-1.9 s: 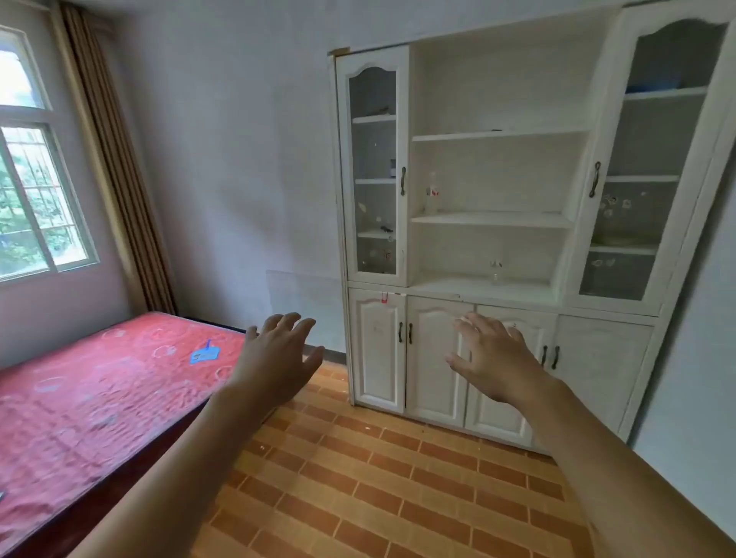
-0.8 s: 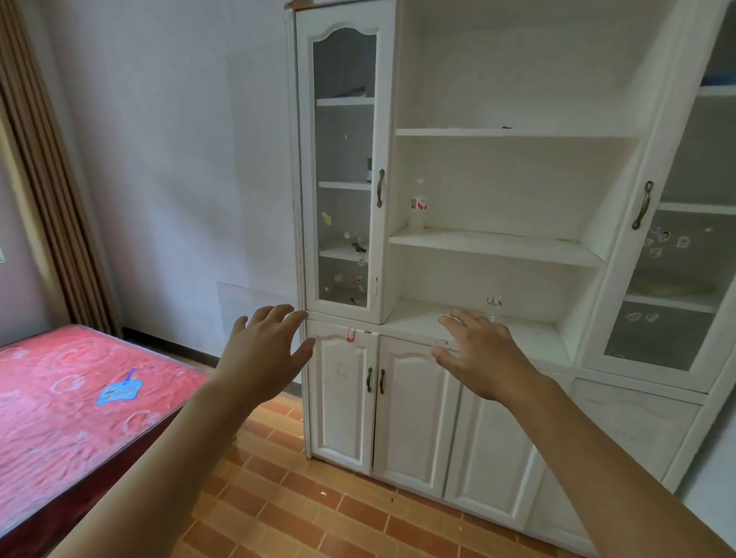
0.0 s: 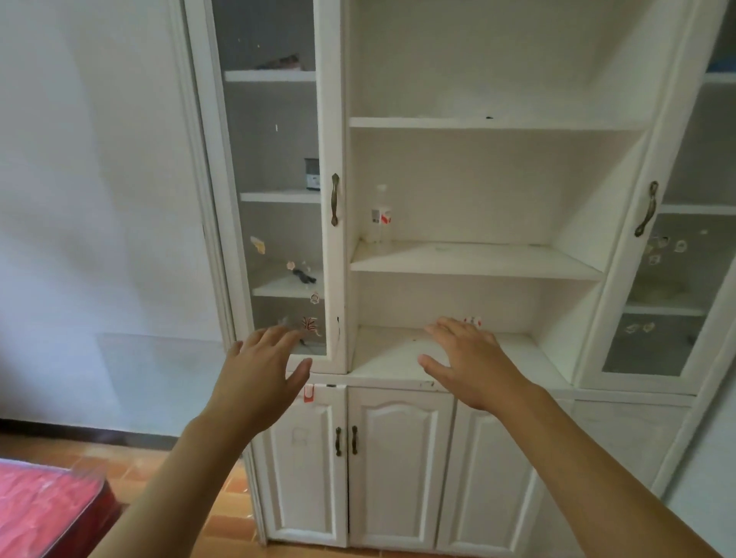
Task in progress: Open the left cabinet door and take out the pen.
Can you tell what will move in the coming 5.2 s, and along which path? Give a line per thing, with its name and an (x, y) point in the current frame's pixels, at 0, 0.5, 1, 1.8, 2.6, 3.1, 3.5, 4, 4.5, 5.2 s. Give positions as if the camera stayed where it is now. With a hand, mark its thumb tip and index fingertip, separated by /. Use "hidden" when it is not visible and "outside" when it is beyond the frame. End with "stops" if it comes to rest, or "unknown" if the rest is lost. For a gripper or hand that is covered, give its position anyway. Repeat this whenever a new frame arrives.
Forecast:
white glass-paned cabinet door: (276, 178) (276, 178) (276, 178) (276, 178) (287, 185) (286, 187) (281, 183) (260, 179) (222, 203) (177, 213)
left hand: (310, 359)/(301, 331) (343, 302)/(337, 286) (344, 274)/(335, 268) (332, 230)/(326, 220) (337, 207)/(320, 187) (335, 208)/(322, 195) (320, 211)/(307, 196) (279, 216)/(266, 209) (248, 291)/(232, 276) (187, 341)/(167, 334)
right hand: (421, 352)/(427, 322) (406, 291)/(407, 273) (380, 272)/(377, 258) (358, 259)/(356, 255) (354, 261)/(354, 261) (355, 262)/(355, 261) (357, 256)/(352, 253) (303, 257)/(295, 222) (254, 278)/(240, 244) (217, 325)/(195, 290)

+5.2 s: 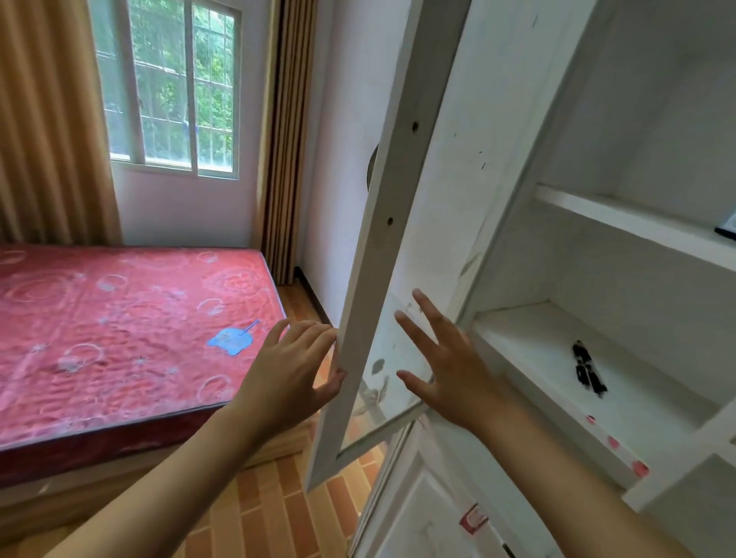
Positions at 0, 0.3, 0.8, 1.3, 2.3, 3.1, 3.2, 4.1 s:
white glass-paned cabinet door: (443, 190) (437, 182) (441, 187) (400, 287) stops
white and clear pens: (527, 456) (527, 456) (527, 456) (527, 456) (527, 456) (527, 456) (527, 456) (492, 462)
left hand: (344, 370)/(337, 341) (318, 353)/(313, 326) (309, 372)/(307, 342) (321, 413)/(317, 380) (478, 470)/(468, 433) (465, 452)/(470, 431) (464, 455)/(468, 435) (454, 464)/(461, 442)
right hand: (395, 372)/(400, 308) (370, 362)/(378, 305) (372, 385)/(382, 332) (393, 435)/(398, 387) (521, 500)/(526, 461) (510, 465)/(531, 448) (511, 461)/(532, 446) (509, 483)/(503, 468)

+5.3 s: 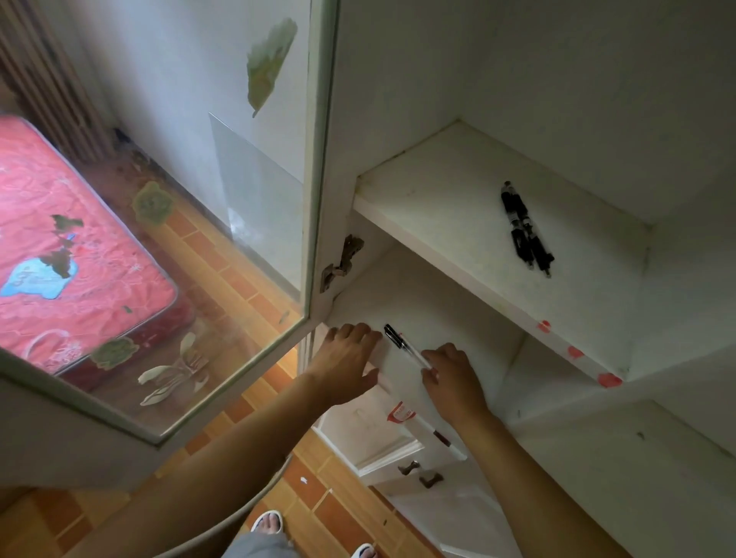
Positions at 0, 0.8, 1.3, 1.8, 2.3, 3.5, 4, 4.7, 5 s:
white and clear pens: (407, 349) (405, 371) (399, 381) (399, 388) (385, 346) (450, 218) (451, 214) (443, 222) (437, 223)
left hand: (381, 371)/(380, 334) (394, 373)/(397, 360) (390, 380)/(389, 367) (403, 391)/(395, 374) (390, 353)/(378, 341) (456, 224)/(438, 221) (454, 219)/(436, 217) (442, 221)/(424, 225) (435, 224)/(417, 230)
right hand: (427, 367)/(424, 354) (429, 379)/(422, 366) (419, 387)/(417, 373) (417, 391)/(417, 375) (428, 357)/(429, 325) (506, 228)/(523, 200) (531, 244)/(519, 227) (527, 242)/(532, 246) (538, 237)/(539, 240)

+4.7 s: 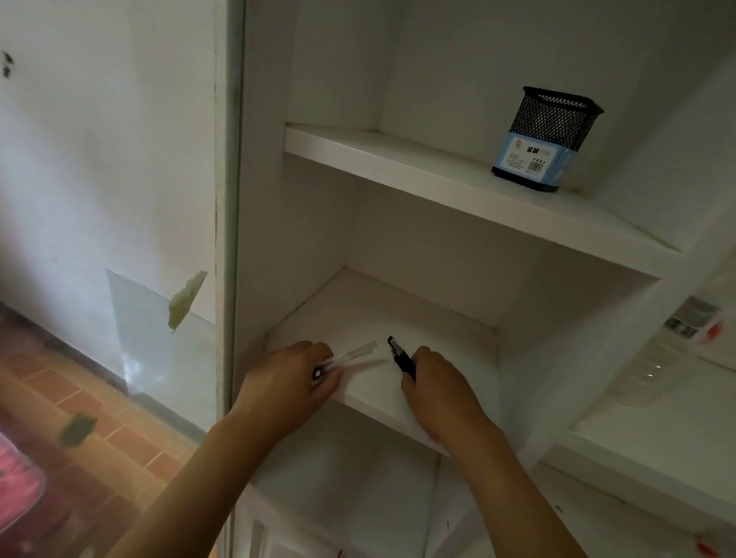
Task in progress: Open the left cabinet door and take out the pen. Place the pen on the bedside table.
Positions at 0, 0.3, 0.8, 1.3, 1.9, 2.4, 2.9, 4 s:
white and clear pens: (343, 360) (335, 364) (327, 408) outside outside hidden hidden hidden
bunch of black pens: (404, 360) (410, 357) (415, 395) (392, 494) outside hidden hidden hidden
left hand: (338, 366)/(325, 369) (332, 371)/(320, 376) (327, 416)/(314, 415) outside unknown
right hand: (408, 366)/(413, 367) (412, 363)/(415, 364) (409, 418)/(423, 419) (412, 549)/(429, 549) outside unknown

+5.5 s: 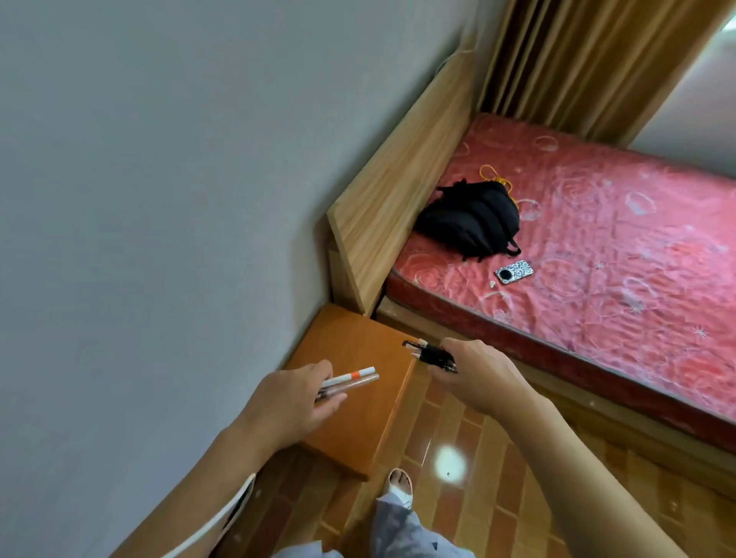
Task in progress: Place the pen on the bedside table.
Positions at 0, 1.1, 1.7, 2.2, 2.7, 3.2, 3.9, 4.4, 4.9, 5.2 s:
white and clear pens: (344, 382) (370, 363) (381, 362) (381, 363) (385, 358) (385, 345) (386, 344) (389, 341) stops
bunch of black pens: (434, 356) (398, 349) (387, 346) (391, 351) (387, 350) (389, 340) (389, 338) (392, 337) stops
left hand: (348, 397)/(334, 388) (369, 370)/(365, 365) (377, 368)/(376, 360) (371, 367)/(373, 351) (375, 365)/(374, 355) (379, 352)/(376, 341) (376, 351)/(378, 327) (377, 347)/(381, 329) stops
right hand: (433, 362)/(447, 366) (399, 355)/(403, 354) (389, 356)/(389, 346) (399, 362)/(401, 349) (400, 361)/(396, 350) (398, 349)/(397, 338) (399, 356)/(401, 338) (402, 352)/(405, 338) stops

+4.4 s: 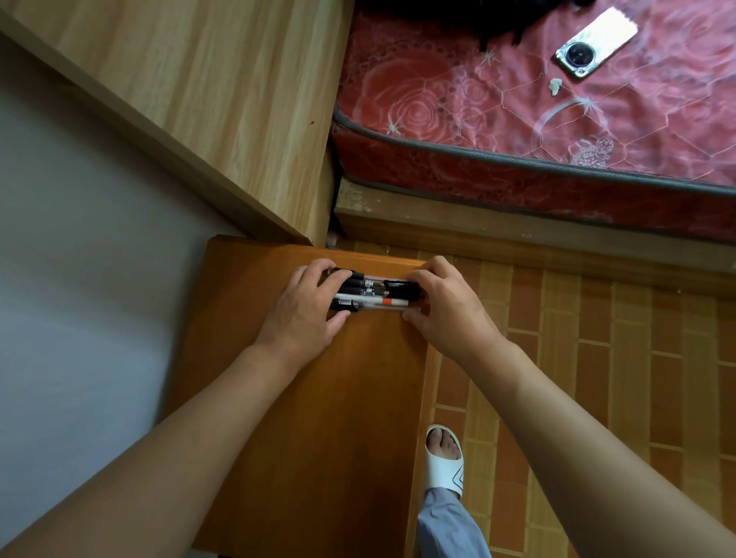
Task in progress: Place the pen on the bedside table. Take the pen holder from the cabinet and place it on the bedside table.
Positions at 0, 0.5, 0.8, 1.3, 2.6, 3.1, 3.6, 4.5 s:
left hand: (347, 312)/(345, 270) (351, 312)/(346, 268) (350, 312)/(343, 269) (361, 332)/(343, 277) unknown
right hand: (406, 309)/(404, 276) (410, 309)/(410, 272) (411, 315)/(411, 274) (474, 346)/(474, 292) unknown

